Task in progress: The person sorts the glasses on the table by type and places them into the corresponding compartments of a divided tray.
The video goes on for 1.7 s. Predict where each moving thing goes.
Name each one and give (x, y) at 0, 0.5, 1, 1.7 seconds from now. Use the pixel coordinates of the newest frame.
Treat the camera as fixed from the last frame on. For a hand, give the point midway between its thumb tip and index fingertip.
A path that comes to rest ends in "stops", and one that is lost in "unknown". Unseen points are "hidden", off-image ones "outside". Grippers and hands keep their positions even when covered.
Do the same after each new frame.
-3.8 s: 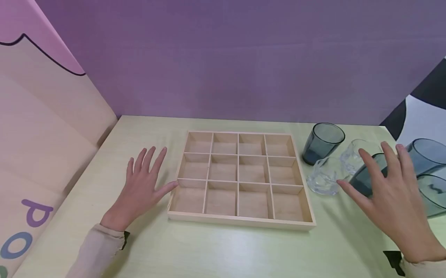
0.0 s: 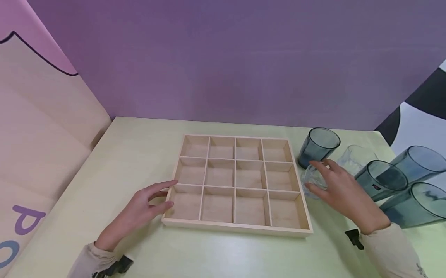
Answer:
small clear faceted glass: (316, 182) (317, 176) (306, 162) (292, 147)
right hand: (313, 173) (315, 168) (304, 156) (290, 139)

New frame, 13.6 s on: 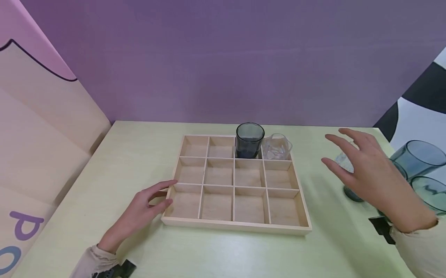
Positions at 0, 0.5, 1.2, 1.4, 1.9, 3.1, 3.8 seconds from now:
dark blue-gray glass tumbler with sticker: (355, 192) (355, 192) (355, 192) (373, 179) (371, 179) (363, 180) (357, 169)
right hand: (330, 151) (375, 146) (372, 159) (368, 165) (368, 168) (365, 169) (352, 155)

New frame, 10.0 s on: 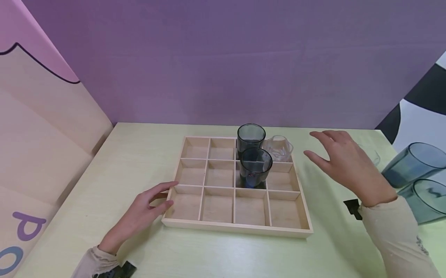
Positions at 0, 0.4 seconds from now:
right hand: (315, 145) (333, 138)

